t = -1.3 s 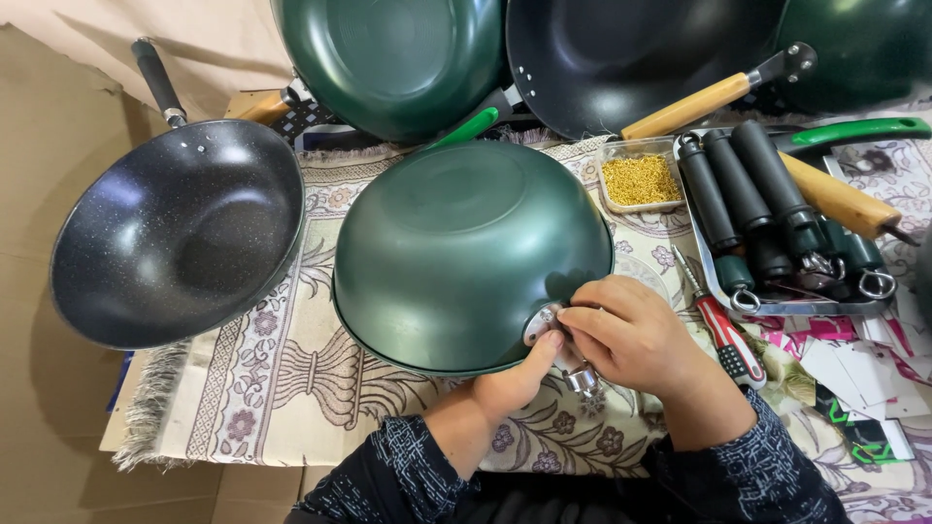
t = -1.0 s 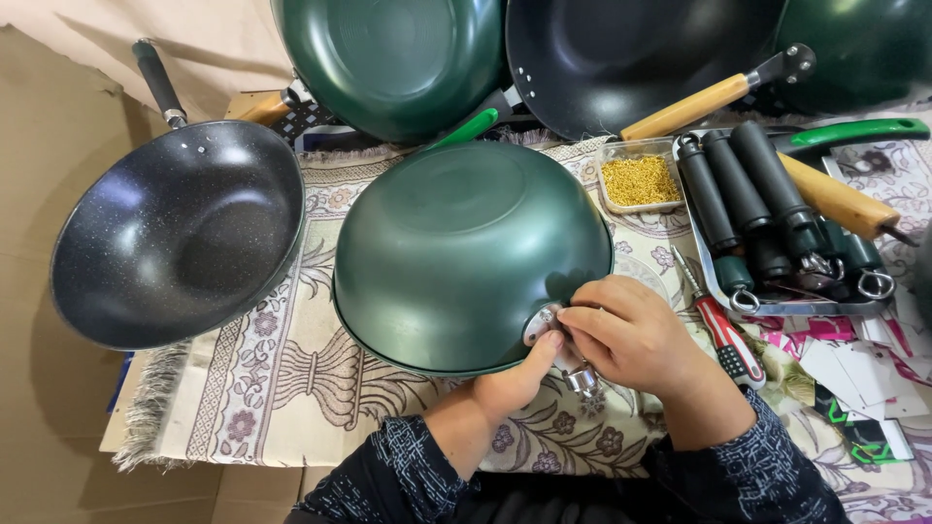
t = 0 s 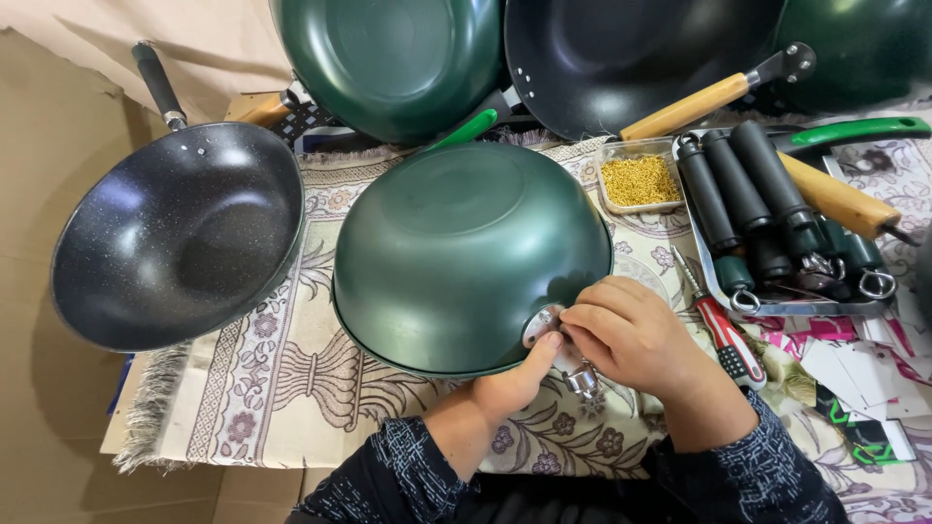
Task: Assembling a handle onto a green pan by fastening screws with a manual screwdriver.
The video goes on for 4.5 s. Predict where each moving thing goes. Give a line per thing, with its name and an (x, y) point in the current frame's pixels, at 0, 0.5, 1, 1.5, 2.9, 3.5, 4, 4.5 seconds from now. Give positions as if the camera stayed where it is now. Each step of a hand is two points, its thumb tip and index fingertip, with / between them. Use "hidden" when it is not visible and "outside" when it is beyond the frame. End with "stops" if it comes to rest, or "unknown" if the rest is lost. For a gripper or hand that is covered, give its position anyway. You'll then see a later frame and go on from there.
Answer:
left hand: (566, 330)/(555, 304) (563, 331)/(550, 303) (562, 329)/(554, 304) (563, 328)/(559, 309) (565, 327)/(563, 314) stops

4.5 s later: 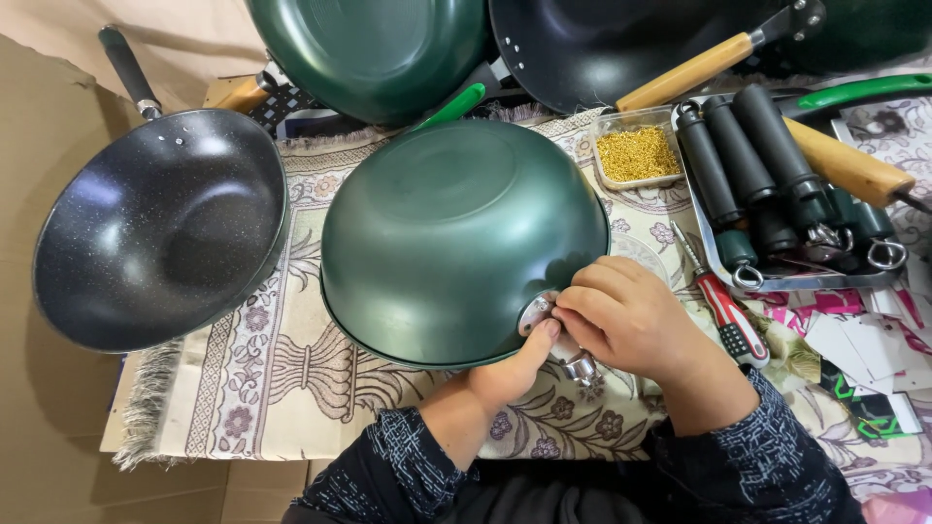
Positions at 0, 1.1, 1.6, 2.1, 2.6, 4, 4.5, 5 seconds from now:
left hand: (553, 309)/(558, 304) (556, 320)/(546, 291) (549, 314)/(543, 291) (554, 313)/(539, 288) (552, 315)/(541, 284) (550, 316)/(542, 289) (552, 315)/(536, 283) (547, 312)/(535, 285)

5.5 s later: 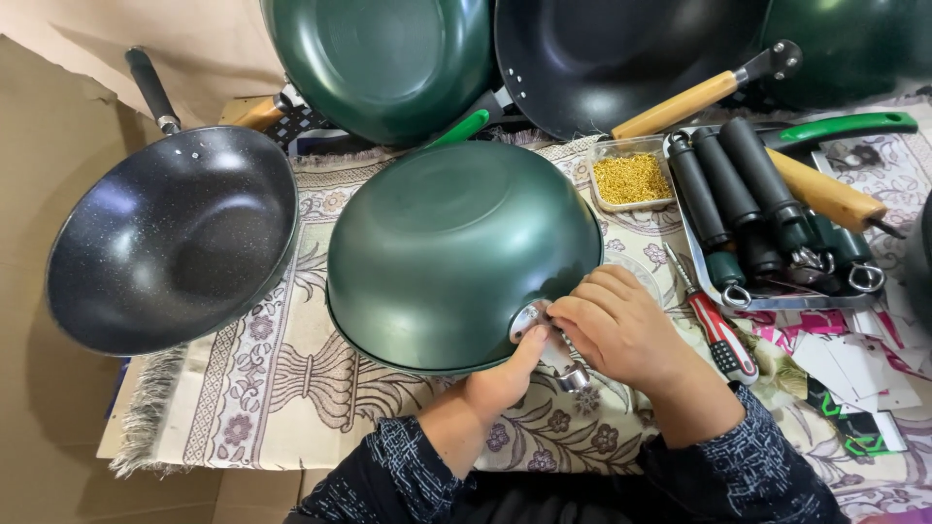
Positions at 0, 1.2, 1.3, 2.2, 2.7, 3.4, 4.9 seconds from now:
green pan: (463, 255) (463, 257) (463, 258) (458, 260) (461, 251) (457, 244) (468, 223)
silver handle bracket: (553, 348) (554, 347) (554, 347) (547, 348) (552, 330) (580, 299) (586, 296)
small silver screw: (548, 309) (548, 308) (546, 308) (551, 297) (553, 292) (575, 267) (587, 262)
left hand: (548, 324)/(532, 294) (550, 312)/(540, 291) (561, 314)/(552, 299) (549, 309)/(525, 280) (548, 383)/(546, 316) (509, 305)/(547, 285) (518, 295)/(545, 284)
right hand: (559, 321)/(550, 309) (566, 334)/(542, 331) (563, 339)/(539, 332) (552, 313)/(532, 290) (553, 301)/(547, 260) (584, 277)/(583, 233) (608, 332)/(607, 326)

